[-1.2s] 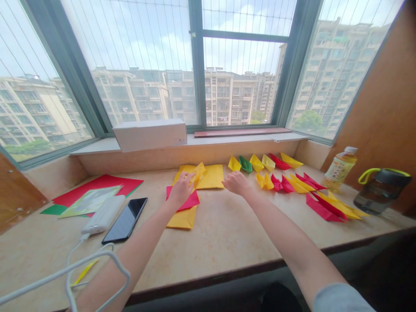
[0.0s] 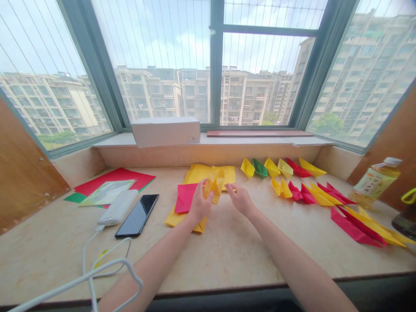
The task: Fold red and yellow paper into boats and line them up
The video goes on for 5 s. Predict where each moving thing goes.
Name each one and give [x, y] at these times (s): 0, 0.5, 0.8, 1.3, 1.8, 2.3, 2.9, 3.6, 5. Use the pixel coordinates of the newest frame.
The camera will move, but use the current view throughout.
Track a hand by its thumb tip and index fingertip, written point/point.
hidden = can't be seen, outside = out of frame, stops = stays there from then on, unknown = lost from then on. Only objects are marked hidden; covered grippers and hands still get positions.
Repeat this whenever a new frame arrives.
small creased yellow paper: [214, 186] [221, 196] [218, 202] [220, 205] [221, 211] [210, 196] [218, 211] [219, 206] [216, 192]
left hand: [211, 190]/[208, 179] [217, 195]/[218, 189] unknown
right hand: [227, 186]/[225, 192] [220, 192]/[219, 194] [218, 198]/[217, 203] [222, 191]/[227, 203] [223, 190]/[223, 198] [213, 200]/[216, 208] [220, 196]/[218, 193] [227, 194]/[218, 191] [218, 196]/[218, 194]

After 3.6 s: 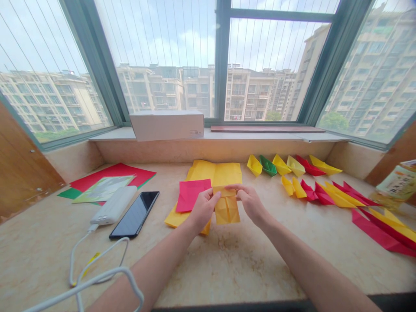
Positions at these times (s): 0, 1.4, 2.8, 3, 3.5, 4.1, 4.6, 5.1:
small creased yellow paper: [226, 205] [222, 190] [221, 192] [223, 189] [223, 191] [221, 191] [222, 191] [224, 204]
left hand: [224, 192]/[228, 190] [222, 189]/[225, 185] [217, 187]/[219, 188] [222, 188]/[219, 186] [223, 189]/[224, 196] [218, 186]/[219, 198] [222, 191]/[223, 213] [221, 192]/[220, 215]
right hand: [235, 192]/[225, 189] [225, 194]/[225, 192] [231, 189]/[226, 187] [229, 189]/[227, 180] [232, 187]/[228, 193] [229, 187]/[226, 205] [230, 188]/[230, 210] [224, 194]/[222, 215]

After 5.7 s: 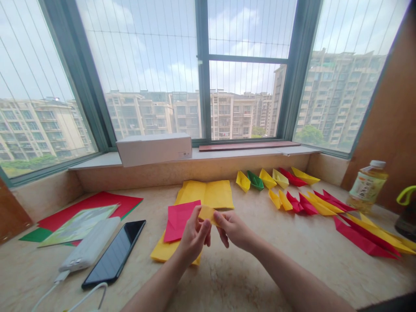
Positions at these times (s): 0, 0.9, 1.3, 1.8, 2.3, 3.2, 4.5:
small creased yellow paper: [208, 214] [213, 215] [210, 217] [221, 212] [216, 227] stops
left hand: [209, 218]/[212, 215] [210, 211]/[207, 208] [207, 214]/[207, 210] [213, 227]/[216, 210] [214, 217]/[214, 212] [208, 210]/[208, 209] [212, 213]/[212, 208]
right hand: [214, 213]/[218, 236] [219, 208]/[217, 202] [219, 209]/[214, 209] [232, 197]/[228, 193] [221, 208]/[218, 202] [219, 210]/[213, 209] [218, 212]/[219, 206]

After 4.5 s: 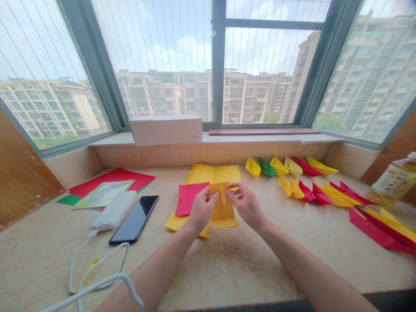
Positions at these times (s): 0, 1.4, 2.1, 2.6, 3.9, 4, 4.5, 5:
small creased yellow paper: [222, 204] [221, 205] [220, 206] [209, 194] [207, 188] [207, 188] [209, 188] [214, 190]
left hand: [221, 192]/[222, 189] [222, 193]/[222, 189] [223, 194]/[222, 189] [208, 186]/[205, 183] unknown
right hand: [227, 193]/[228, 188] [225, 195]/[222, 189] [227, 194]/[226, 187] [218, 210]/[217, 197] [219, 208]/[217, 204] [220, 204]/[218, 204] [225, 198]/[224, 202] [234, 187]/[232, 189]

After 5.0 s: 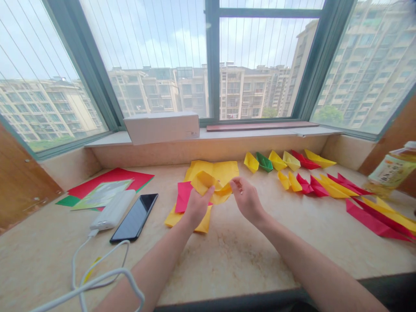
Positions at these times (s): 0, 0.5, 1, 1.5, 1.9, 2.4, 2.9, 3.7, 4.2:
left hand: [216, 187]/[216, 181] [210, 183]/[210, 178] [216, 188]/[216, 180] [222, 191]/[220, 184] [221, 191]/[220, 184] [217, 187]/[215, 181] [216, 187]/[211, 178] [221, 189]/[219, 185] [206, 183]/[205, 181]
right hand: [232, 183]/[230, 185] [225, 195]/[218, 186] [224, 190]/[221, 191] [225, 189]/[224, 186] [225, 188]/[223, 191] [227, 183]/[222, 187] [225, 186]/[220, 186] [228, 183]/[225, 190] [219, 197]/[218, 188]

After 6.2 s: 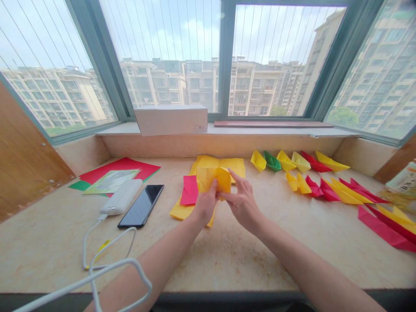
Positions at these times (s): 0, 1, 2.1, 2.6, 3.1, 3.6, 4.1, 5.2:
small creased yellow paper: [214, 180] [212, 182] [223, 186] [225, 184] [224, 185] [228, 179] [220, 183] [230, 170]
left hand: [217, 181]/[223, 181] [225, 184]/[226, 177] [236, 195]/[239, 198] [235, 197]/[230, 198] [230, 190]/[229, 190] [227, 185]/[225, 186] [224, 184]/[224, 185] [228, 184]/[224, 182]
right hand: [226, 195]/[216, 197] [227, 189]/[229, 174] [235, 183]/[231, 180] [237, 180]/[234, 178] [236, 183]/[233, 180] [238, 180]/[236, 179] [233, 186]/[230, 183] [241, 176]/[239, 174]

